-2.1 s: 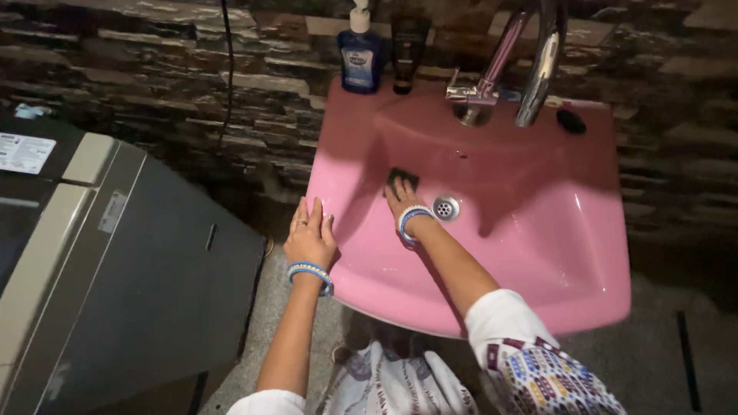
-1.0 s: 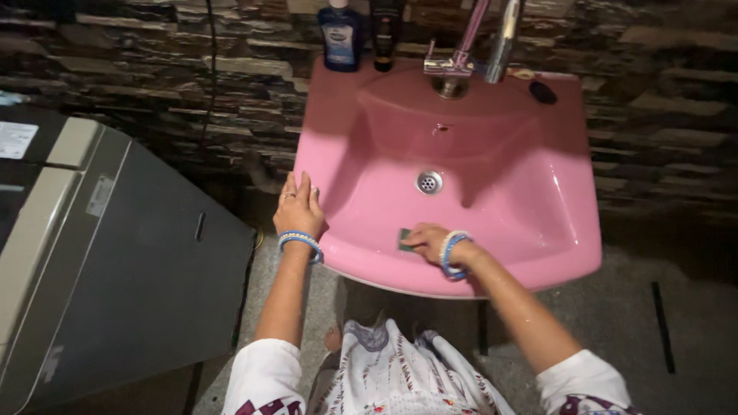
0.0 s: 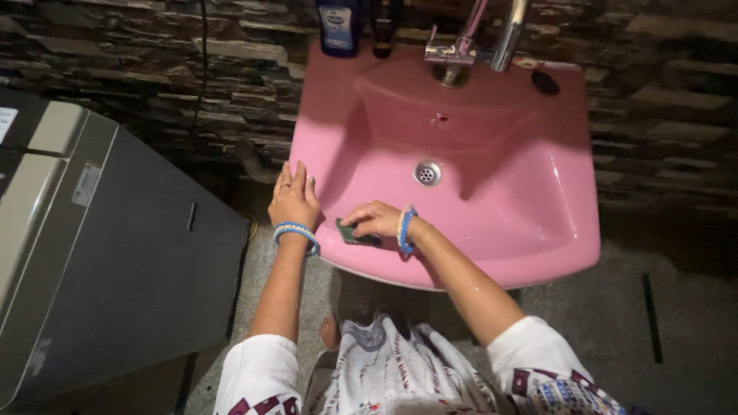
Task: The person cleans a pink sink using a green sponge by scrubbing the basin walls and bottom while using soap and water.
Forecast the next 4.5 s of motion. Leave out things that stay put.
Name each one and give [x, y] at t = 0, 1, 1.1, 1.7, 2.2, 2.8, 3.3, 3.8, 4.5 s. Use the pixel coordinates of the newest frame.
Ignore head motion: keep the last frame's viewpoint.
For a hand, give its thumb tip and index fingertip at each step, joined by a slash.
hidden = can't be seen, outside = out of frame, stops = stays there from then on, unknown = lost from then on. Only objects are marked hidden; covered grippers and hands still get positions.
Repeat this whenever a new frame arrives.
green scouring sponge: [355, 232] [387, 223] [382, 222] [462, 217] [368, 224] [412, 223] [381, 232] [430, 225] [508, 233]
right hand: [359, 233]/[343, 225] [391, 230]/[388, 227] [383, 237]/[375, 226] [463, 233]/[460, 222] [367, 218]/[361, 216] [419, 221]/[415, 220] [387, 239]/[382, 235] [440, 241]/[428, 225] [522, 241]/[511, 235]

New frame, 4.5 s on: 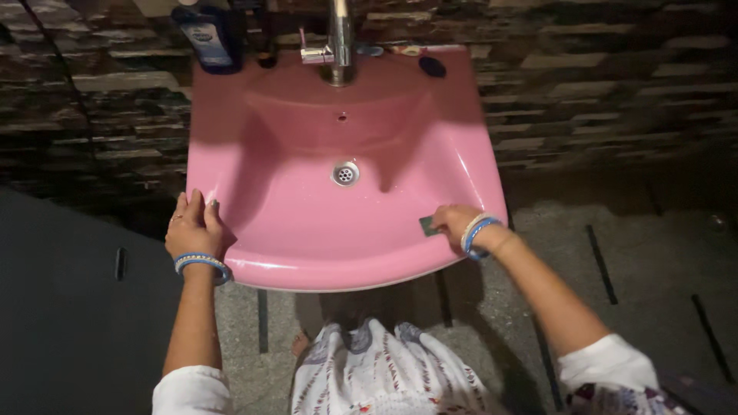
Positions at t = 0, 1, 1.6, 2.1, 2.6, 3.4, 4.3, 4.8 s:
green scouring sponge: [430, 225] [421, 222] [336, 245] hidden hidden hidden [428, 116] [438, 225]
right hand: [444, 231]/[434, 226] [434, 230]/[418, 222] [345, 253]/[342, 248] [398, 234]/[404, 217] [432, 226]/[437, 223] [436, 178]/[423, 157] [431, 147]/[421, 125] [452, 234]/[439, 229]

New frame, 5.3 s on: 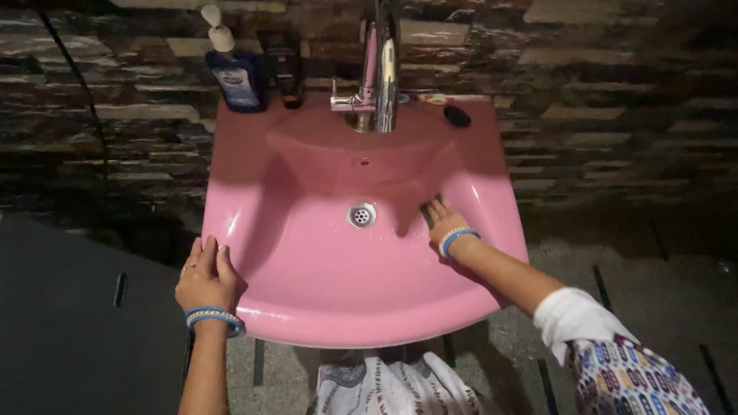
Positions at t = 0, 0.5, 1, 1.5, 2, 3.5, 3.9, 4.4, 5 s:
green scouring sponge: [430, 210] [409, 216] [404, 250] [410, 188] [364, 255] [311, 250] [311, 196] [416, 194] [415, 198]
right hand: [439, 247]/[436, 220] [426, 244]/[403, 221] [421, 270]/[398, 258] [404, 229]/[402, 188] [378, 274]/[360, 262] [342, 273]/[308, 258] [328, 231]/[305, 200] [411, 233]/[413, 199] [413, 243]/[408, 220]

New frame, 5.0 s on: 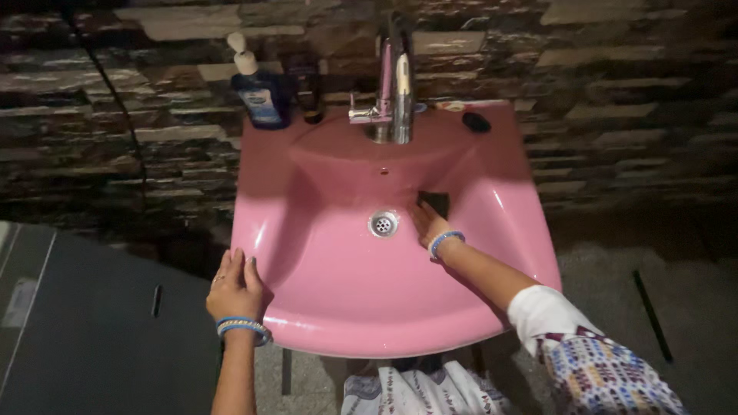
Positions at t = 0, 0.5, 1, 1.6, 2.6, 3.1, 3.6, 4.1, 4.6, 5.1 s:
green scouring sponge: [434, 204] [438, 189] [452, 228] [446, 208] [425, 198] [386, 273] [336, 253] [376, 219] [432, 174] [313, 172]
right hand: [432, 249]/[427, 227] [425, 227]/[425, 190] [441, 260]/[437, 251] [452, 259]/[438, 218] [427, 233]/[418, 194] [407, 295]/[400, 286] [358, 272]/[349, 258] [369, 237]/[373, 233] [442, 189]/[449, 176] [321, 185]/[316, 180]

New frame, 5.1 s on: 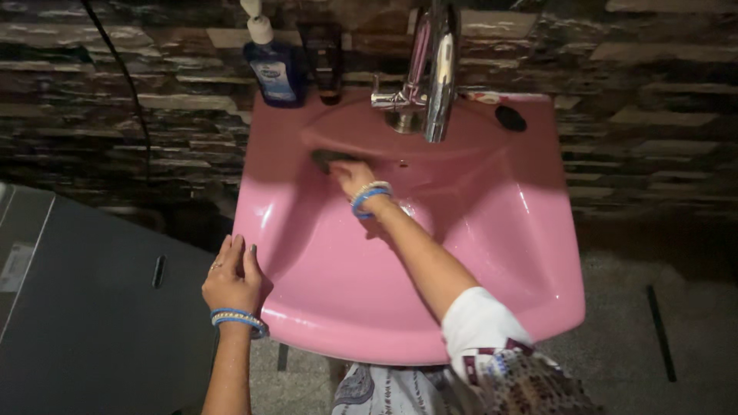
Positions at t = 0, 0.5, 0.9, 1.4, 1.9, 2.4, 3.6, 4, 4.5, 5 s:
green scouring sponge: [331, 159] [472, 164] [334, 159] [452, 181] [357, 159] [310, 199] [305, 251] [373, 282] [333, 243] [435, 280]
right hand: [338, 174]/[333, 167] [482, 167]/[477, 163] [339, 173]/[336, 164] [449, 185]/[448, 184] [359, 170]/[360, 172] [315, 189]/[315, 195] [306, 241]/[313, 258] [364, 286]/[370, 265] [333, 255]/[342, 237] [438, 294]/[445, 287]

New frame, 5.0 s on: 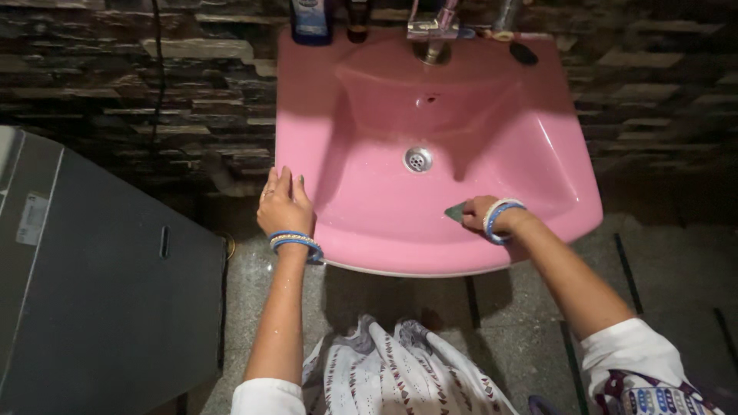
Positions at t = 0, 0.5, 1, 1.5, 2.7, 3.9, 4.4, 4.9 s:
green scouring sponge: [458, 213] hidden hidden hidden [475, 221] [522, 108] [556, 160] [507, 91]
left hand: [298, 177]/[288, 169] [299, 177]/[283, 166] [297, 177]/[283, 166] [291, 177]/[278, 167] [280, 180]/[270, 171] [279, 185]/[267, 177] stops
right hand: [463, 224]/[466, 220] [327, 231]/[332, 226] [462, 234]/[460, 237] [429, 227]/[438, 235] [434, 232]/[440, 237] [513, 113]/[526, 85] [538, 172]/[566, 136] [497, 106]/[520, 69]

